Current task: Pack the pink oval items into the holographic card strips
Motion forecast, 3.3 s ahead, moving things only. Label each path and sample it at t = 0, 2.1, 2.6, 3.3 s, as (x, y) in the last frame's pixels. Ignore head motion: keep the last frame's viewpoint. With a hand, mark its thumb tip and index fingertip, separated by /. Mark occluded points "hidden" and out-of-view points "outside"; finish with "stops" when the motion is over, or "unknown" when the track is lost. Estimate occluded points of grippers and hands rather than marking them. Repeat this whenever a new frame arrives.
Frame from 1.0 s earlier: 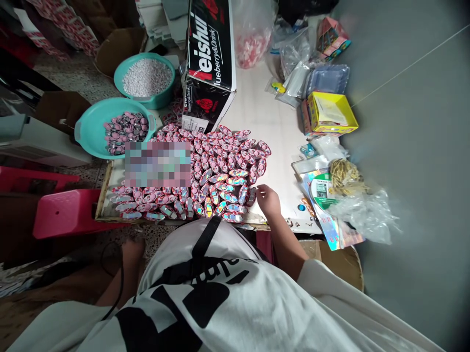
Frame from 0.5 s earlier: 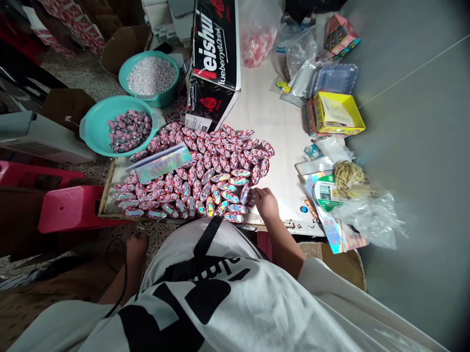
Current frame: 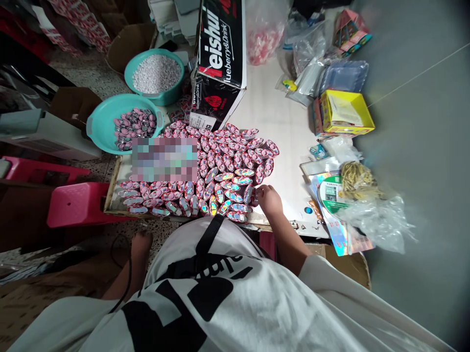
left hand: (150, 234)/(147, 233) (160, 201)/(160, 199) (161, 211)/(157, 208) (166, 209)/(160, 203)
right hand: (262, 192)/(257, 191) (270, 193)/(272, 196) (269, 195)/(273, 199) (259, 187)/(263, 191)

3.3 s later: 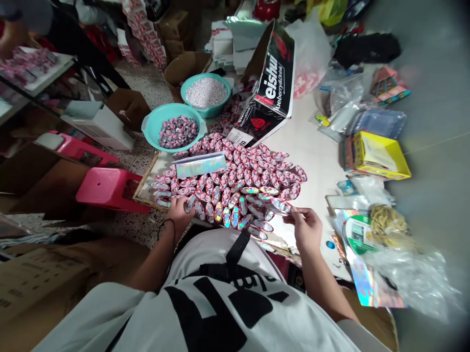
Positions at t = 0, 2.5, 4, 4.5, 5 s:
pink oval item with shiny top: (281, 205) hidden hidden (190, 212) (191, 211)

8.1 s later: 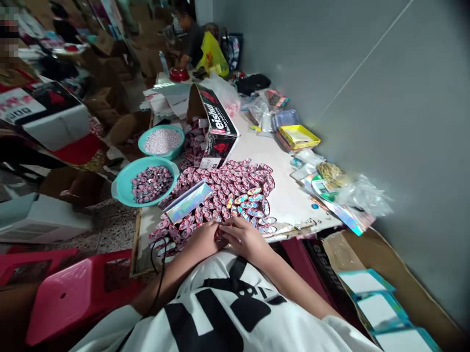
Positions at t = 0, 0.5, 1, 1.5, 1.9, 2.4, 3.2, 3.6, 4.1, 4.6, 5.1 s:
pink oval item with shiny top: (219, 235) (222, 233) (225, 234) (222, 232) (220, 233) (211, 218) (219, 210) (226, 211) (231, 229) (209, 238) (209, 261)
left hand: (225, 239)/(224, 230) (228, 239)/(226, 234) (233, 244)/(230, 236) (228, 236)/(226, 224) (224, 236)/(219, 220) (220, 221)/(205, 200) (223, 217)/(225, 197) (235, 222)/(228, 198) (232, 237)/(236, 210) (207, 251)/(218, 217) (219, 282)/(222, 233)
right hand: (225, 233)/(216, 229) (227, 233)/(223, 235) (229, 234)/(229, 241) (228, 226)/(230, 231) (219, 229)/(229, 225) (214, 212)/(221, 213) (223, 208)/(231, 214) (230, 214)/(232, 205) (231, 215)/(235, 205) (211, 231)/(215, 226) (206, 250)/(210, 242)

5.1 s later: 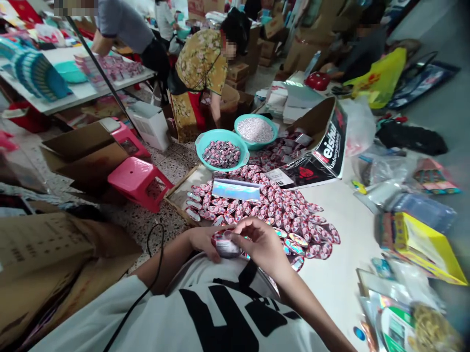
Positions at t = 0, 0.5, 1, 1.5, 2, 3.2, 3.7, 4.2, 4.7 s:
pink oval item with shiny top: (225, 243) (228, 213) (238, 211) (242, 214) (241, 220) (247, 218) (270, 229) (323, 296) (325, 292)
left hand: (221, 265)/(247, 236) (239, 234)/(231, 198) (246, 230)/(241, 191) (248, 235)/(249, 195) (248, 240)/(250, 198) (246, 233)/(257, 211) (264, 241)/(282, 219) (247, 203)/(248, 187) (239, 185)/(235, 176)
right hand: (232, 235)/(238, 233) (239, 225)/(230, 228) (248, 225)/(237, 228) (251, 231)/(240, 235) (252, 239)/(241, 239) (243, 238)/(241, 231) (264, 242)/(279, 232) (325, 307)/(330, 298) (324, 324)/(327, 317)

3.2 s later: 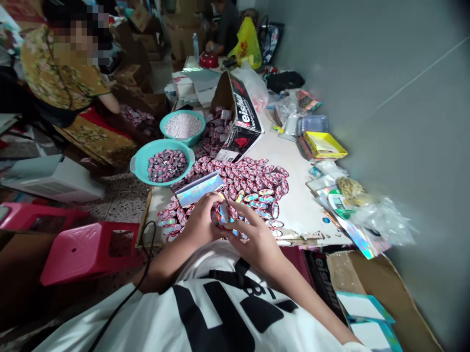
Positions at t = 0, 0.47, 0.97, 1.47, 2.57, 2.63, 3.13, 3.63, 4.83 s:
pink oval item with shiny top: (221, 212) (243, 206) (300, 219) stops
holographic sticker sheet: (199, 190) (199, 190) (203, 185) (202, 192) (238, 214) (239, 215) (245, 205) (227, 198) (233, 217)
left hand: (228, 223)/(224, 201) (245, 217)/(245, 193) (216, 197)/(208, 183) (201, 185)/(193, 180) (230, 224)/(234, 224) (233, 220)/(237, 214) (223, 209)/(218, 205) unknown
right hand: (227, 231)/(222, 227) (244, 220)/(249, 203) (305, 224)/(304, 217) (310, 237)/(309, 231) (243, 211)/(242, 208) (246, 212)/(245, 207) (261, 201)/(258, 196) (236, 214)/(227, 193) (252, 203)/(250, 190)

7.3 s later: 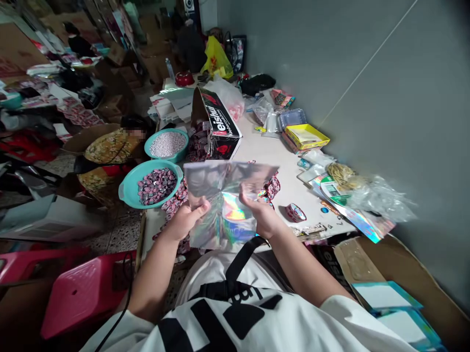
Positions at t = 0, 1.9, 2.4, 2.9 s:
holographic sticker sheet: (226, 203) (233, 248) (210, 211) (171, 210)
left hand: (207, 205)/(210, 200) (202, 244)/(200, 238) (209, 207)/(214, 205) (158, 202)/(177, 196)
right hand: (241, 195)/(234, 193) (278, 188)/(254, 213) (207, 185)/(206, 178) (209, 227)/(209, 225)

